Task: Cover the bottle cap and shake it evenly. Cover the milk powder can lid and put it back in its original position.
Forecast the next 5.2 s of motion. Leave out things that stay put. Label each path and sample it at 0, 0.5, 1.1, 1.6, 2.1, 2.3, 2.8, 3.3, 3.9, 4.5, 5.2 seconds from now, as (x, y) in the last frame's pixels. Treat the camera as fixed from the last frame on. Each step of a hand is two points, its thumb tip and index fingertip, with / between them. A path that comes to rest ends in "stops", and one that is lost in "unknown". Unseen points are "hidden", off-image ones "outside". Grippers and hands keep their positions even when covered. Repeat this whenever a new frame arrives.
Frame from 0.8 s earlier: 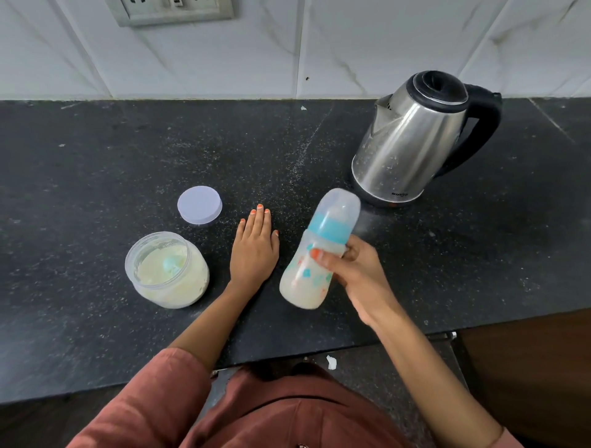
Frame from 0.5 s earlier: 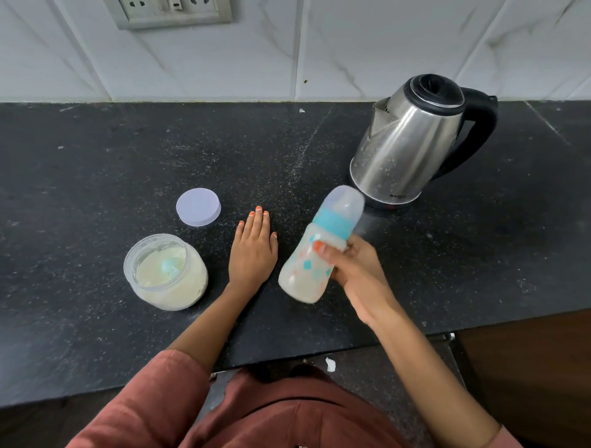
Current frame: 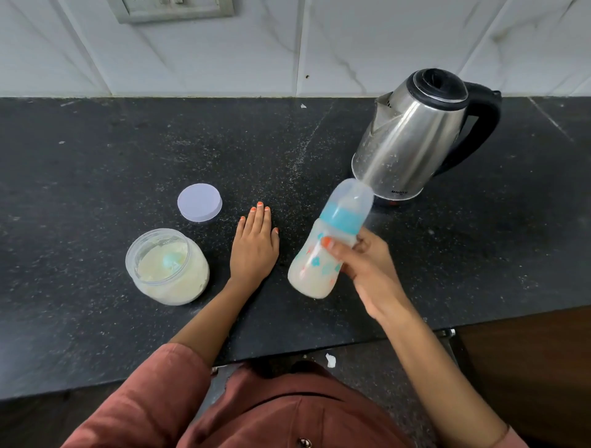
baby bottle with blue collar: (331, 239) (361, 209) (333, 205) (320, 168) (303, 156) stops
round lavender lid: (199, 201) (199, 201) (199, 201) (199, 201) (199, 201) (199, 201) (199, 201) (199, 201) (199, 202) (193, 191) (152, 254)
clear milk powder jar: (168, 267) (168, 267) (168, 267) (168, 267) (168, 267) (168, 267) (168, 267) (168, 267) (168, 267) (170, 266) (161, 278)
left hand: (273, 228)/(264, 205) (273, 228)/(264, 205) (273, 227)/(264, 204) (273, 229)/(264, 216) (274, 229)/(265, 215) (274, 229)/(264, 215) (272, 225)/(263, 200) (254, 203)/(247, 168) (141, 257)/(114, 194) (175, 292)/(158, 226) (172, 292)/(154, 234)
right hand: (328, 243)/(324, 223) (357, 204)/(358, 192) (317, 211)/(328, 191) (305, 180)/(320, 159) (292, 171)/(303, 147) (292, 171)/(302, 148) (303, 190)/(316, 167) (263, 209)/(265, 196) (190, 214)/(198, 180) (180, 208)/(185, 169) (142, 284)/(115, 227)

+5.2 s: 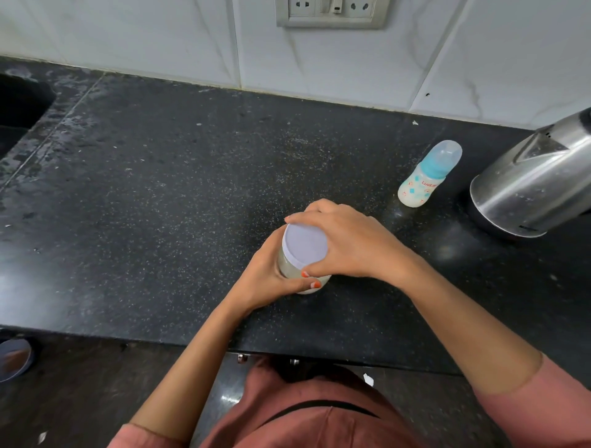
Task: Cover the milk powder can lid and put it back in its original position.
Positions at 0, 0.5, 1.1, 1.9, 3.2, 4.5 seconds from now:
left hand: (322, 282)/(305, 224) (321, 281)/(306, 223) (320, 281)/(306, 228) (321, 281)/(305, 223) (320, 283)/(307, 233) (303, 290)/(291, 227)
right hand: (299, 268)/(281, 211) (291, 263)/(292, 210) (316, 271)/(270, 229) (312, 283)/(282, 215) (301, 275)/(282, 227) (315, 290)/(325, 232)

